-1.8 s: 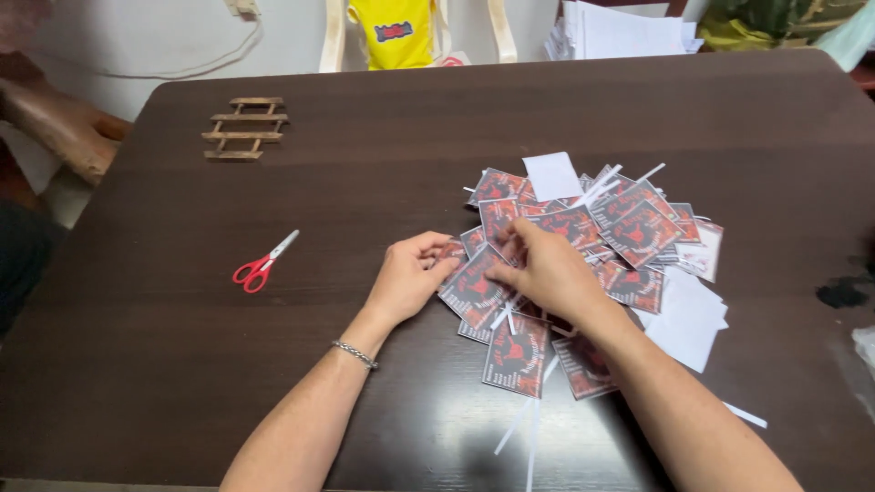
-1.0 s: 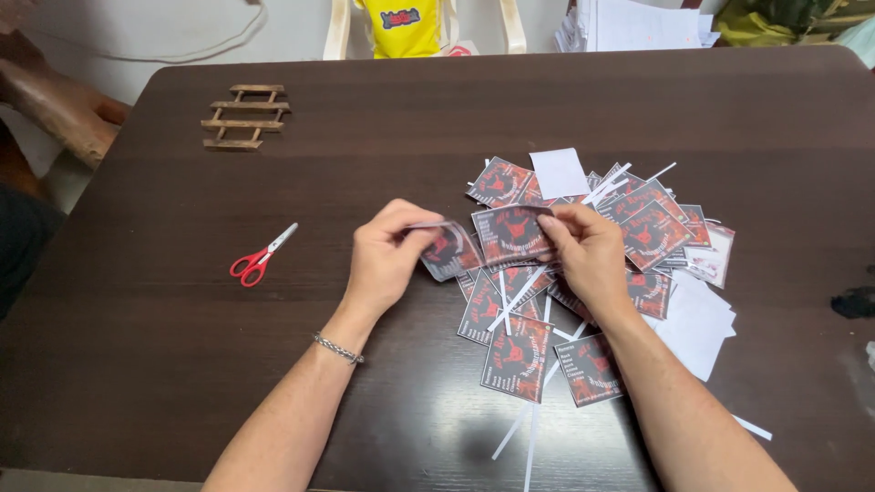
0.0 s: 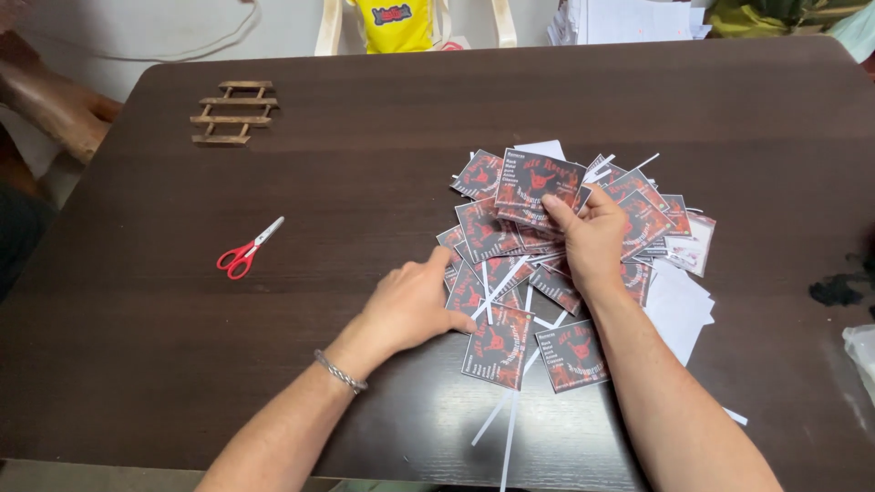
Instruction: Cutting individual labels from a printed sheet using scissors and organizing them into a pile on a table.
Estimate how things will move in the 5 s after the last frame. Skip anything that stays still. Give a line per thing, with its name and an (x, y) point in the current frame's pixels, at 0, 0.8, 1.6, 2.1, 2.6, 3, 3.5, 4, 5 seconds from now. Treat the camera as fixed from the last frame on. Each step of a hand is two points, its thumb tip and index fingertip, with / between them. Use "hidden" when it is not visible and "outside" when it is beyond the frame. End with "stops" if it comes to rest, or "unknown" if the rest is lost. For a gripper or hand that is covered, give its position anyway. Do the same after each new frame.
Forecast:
stack of red and black labels: (539, 191) (541, 187) (523, 209) (574, 178) (556, 190) (608, 175) (601, 177) (605, 175) (559, 192)
red and black label: (485, 228) (474, 216) (519, 203) (573, 175) hidden hidden hidden hidden hidden
red and black label: (480, 175) (480, 175) (480, 175) (494, 170) (545, 182) (607, 174) (601, 177) (605, 175) hidden
small bunch of printed labels: hidden hidden hidden (546, 223) (546, 223) (546, 223) (558, 223) (565, 217) (511, 159)
left hand: (472, 330)/(447, 271) (444, 221)/(449, 217) (473, 192)/(491, 193) (467, 189)/(491, 177) (515, 184)/(531, 195) (490, 206)/(522, 191) (514, 236)/(535, 232) (528, 245)/(564, 234) (502, 166)/(500, 135)
right hand: (553, 199)/(564, 193) (555, 192)/(563, 184) (529, 212)/(530, 201) (583, 187)/(592, 179) (586, 181)/(569, 183) (607, 175)/(615, 175) (601, 177)/(613, 175) (604, 177)/(615, 177) (566, 190)/(573, 179)

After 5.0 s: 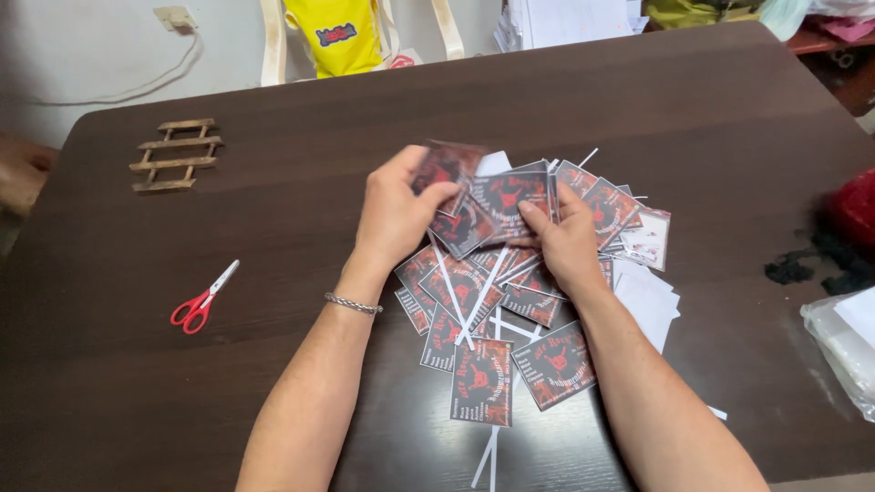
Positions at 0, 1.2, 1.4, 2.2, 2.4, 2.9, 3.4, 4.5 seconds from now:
stack of red and black labels: (517, 206) (482, 206) (483, 232) (460, 194) (466, 192) (513, 239) (572, 214) (533, 231)
label with white back: (494, 164) (494, 164) (494, 164) (494, 164) (494, 164) (494, 164) (491, 176) (531, 230)
left hand: (455, 189)/(448, 159) (474, 202)/(471, 186) (490, 216)/(495, 203) (448, 182)/(444, 171) (461, 189)/(453, 179) (503, 258)/(483, 178) (477, 219)/(488, 173) (524, 223)/(531, 173)
right hand: (523, 204)/(529, 192) (522, 213)/(520, 207) (516, 216)/(514, 197) (487, 253)/(488, 228) (490, 238)/(492, 233) (510, 214)/(493, 206) (581, 185)/(562, 173) (585, 183)/(502, 193)

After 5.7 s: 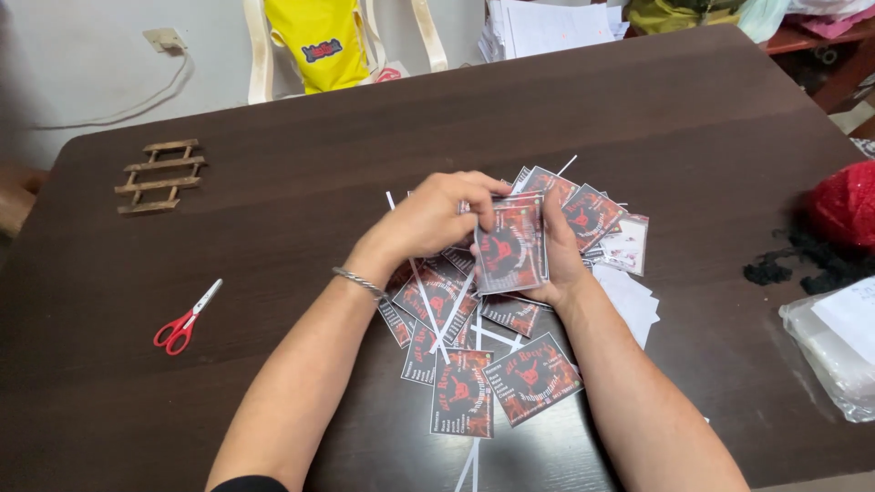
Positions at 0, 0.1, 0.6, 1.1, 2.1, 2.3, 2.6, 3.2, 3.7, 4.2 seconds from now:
stack of red and black labels: (511, 245) (513, 246) (531, 225) (517, 232) (540, 214) (533, 220) (541, 225) (544, 218) (541, 217) (529, 218)
red and black label: (417, 208) (417, 208) (448, 197) (516, 230) hidden hidden hidden hidden hidden hidden
red and black label: hidden hidden (484, 201) (475, 186) (457, 152) (472, 166) (511, 195) (544, 218) (541, 217) (529, 218)
red and black label: hidden hidden hidden hidden (434, 228) (434, 228) (434, 228) (434, 228) (434, 231) (418, 155)
long white paper strip: (422, 294) (422, 294) (422, 294) (422, 294) (422, 294) (422, 294) (422, 294) (422, 294) (422, 294) (424, 231)
long white paper strip: hidden hidden hidden hidden (413, 222) (413, 222) (413, 222) (413, 222) (413, 222) (445, 149)
left hand: (475, 219)/(489, 230) (482, 214)/(499, 224) (430, 214)/(436, 201) (482, 212)/(504, 214) (442, 152)/(436, 148) (463, 181)/(449, 172) (490, 198)/(496, 218) (446, 227)/(431, 196) (428, 238)/(425, 228) (394, 159)/(381, 149)
right hand: (558, 194)/(484, 206) (526, 215)/(481, 226) (529, 195)/(512, 186) (545, 191)/(482, 207) (552, 187)/(522, 173) (554, 186)/(531, 170) (579, 189)/(536, 167) (568, 186)/(545, 177) (554, 185)/(533, 177) (546, 179)/(528, 173)

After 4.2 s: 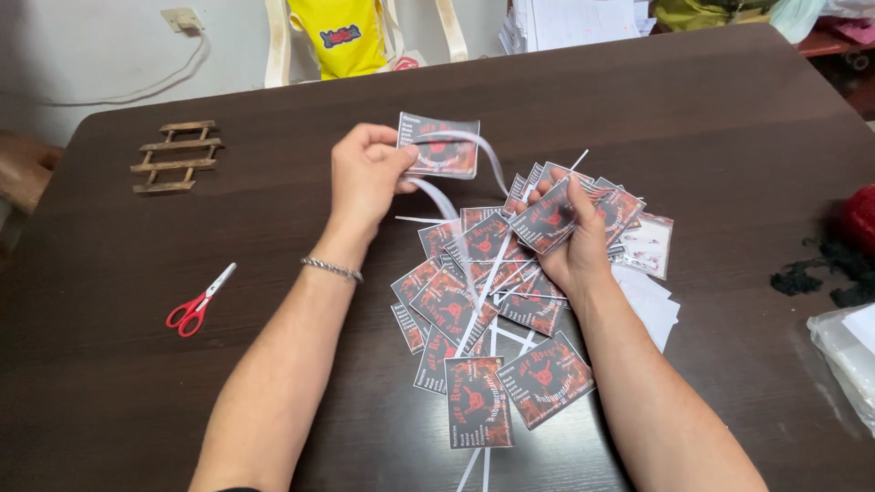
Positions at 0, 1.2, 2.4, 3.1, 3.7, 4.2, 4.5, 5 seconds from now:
stack of red and black labels: (550, 216) (544, 209) (557, 211) (542, 205) (512, 233) (524, 218) (533, 220) (505, 261)
red and black label: (439, 146) (537, 206) (557, 211) hidden hidden hidden hidden hidden
bunch of labels and paper strips: (481, 242) hidden (491, 243) (453, 185) (461, 188) (462, 240) (450, 243) (441, 244)
long white paper strip: (453, 225) (347, 214) stops
long white paper strip: (476, 141) (305, 193) stops
left hand: (415, 150)/(402, 138) (510, 221)/(496, 209) (493, 253)/(472, 196) (448, 173)/(406, 132) (459, 180)/(424, 160) (470, 235)/(460, 180) (462, 236)/(456, 183) (442, 240)/(456, 176)
right hand: (570, 176)/(550, 170) (535, 202)/(539, 188) (565, 193)/(551, 172) (525, 199)/(524, 176) (466, 247)/(477, 218) (504, 210)/(525, 178) (564, 179)/(523, 175) (483, 260)/(481, 256)

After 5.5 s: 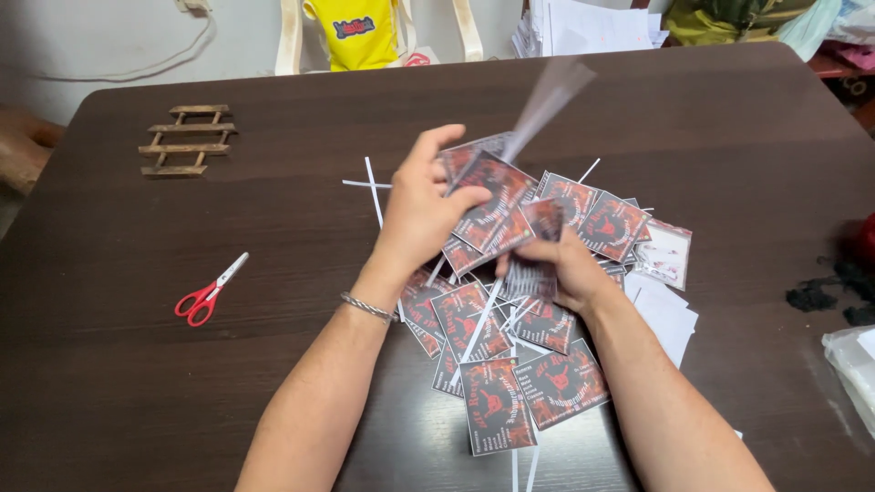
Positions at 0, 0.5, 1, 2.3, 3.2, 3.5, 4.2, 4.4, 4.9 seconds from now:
stack of red and black labels: (535, 249) (556, 218) (558, 216) (548, 226) (544, 236) (549, 242) (547, 262) (542, 254) (536, 253)
bunch of labels and paper strips: (485, 202) (497, 214) (490, 217) (519, 189) (542, 225) (547, 225) hidden hidden hidden
left hand: (489, 194)/(463, 123) (488, 190)/(485, 190) (460, 165)/(469, 171) (497, 206)/(456, 178) (522, 244)/(518, 171) (518, 239)/(522, 243) (529, 315)/(565, 189) (527, 307)/(560, 183) (518, 290)/(554, 187)
right hand: (514, 253)/(505, 237) (511, 214)/(532, 204) (514, 219)/(533, 209) (529, 208)/(548, 197) (552, 217)/(528, 200) (558, 207)/(537, 200) (536, 236)/(517, 216) (518, 257)/(500, 230) (515, 247)/(501, 230)

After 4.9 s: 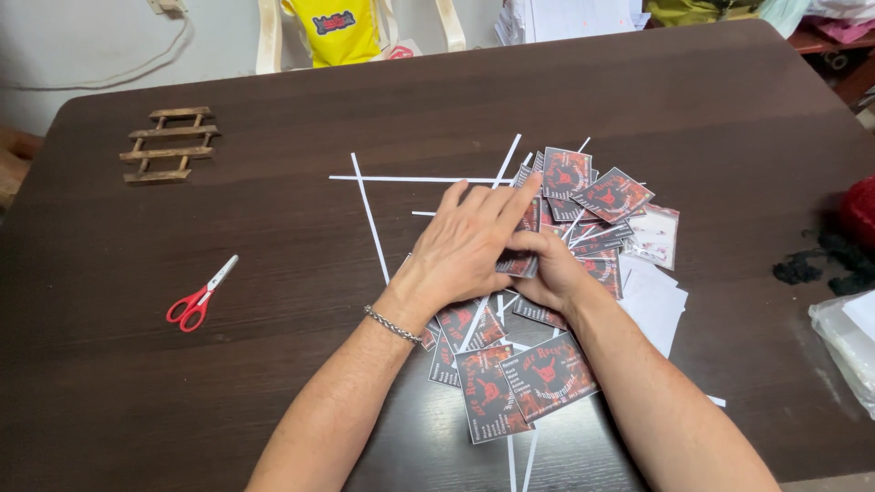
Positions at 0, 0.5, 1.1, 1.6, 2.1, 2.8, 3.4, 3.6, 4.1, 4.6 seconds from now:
stack of red and black labels: (521, 243) (512, 248) (503, 253) (507, 260) (515, 232) (527, 235) (526, 226) (527, 226) (527, 225) (505, 249)
red and black label: (566, 174) (566, 174) (634, 93) (569, 161) (586, 94) (529, 234) hidden hidden hidden hidden
red and black label: (406, 283) (406, 283) hidden hidden hidden hidden (428, 279) (438, 289) (422, 270) (480, 270)
long white paper strip: (370, 221) (370, 221) (370, 221) (370, 221) (370, 221) (370, 221) (374, 204) (399, 216) hidden hidden
left hand: (505, 281)/(535, 176) (583, 229)/(605, 198) (608, 102)/(596, 114) (558, 212)/(574, 185) (547, 112)/(564, 108) (515, 283)/(550, 171) (454, 309)/(404, 257) (447, 322)/(434, 256) (402, 266)/(399, 196) (482, 235)/(486, 202)
right hand: (500, 238)/(486, 222) (492, 221)/(480, 222) (493, 232)/(486, 222) (498, 223)/(482, 216) (526, 190)/(494, 201) (514, 224)/(492, 211) (519, 210)/(502, 187) (521, 210)/(503, 188) (518, 209)/(502, 188) (517, 212)/(468, 217)

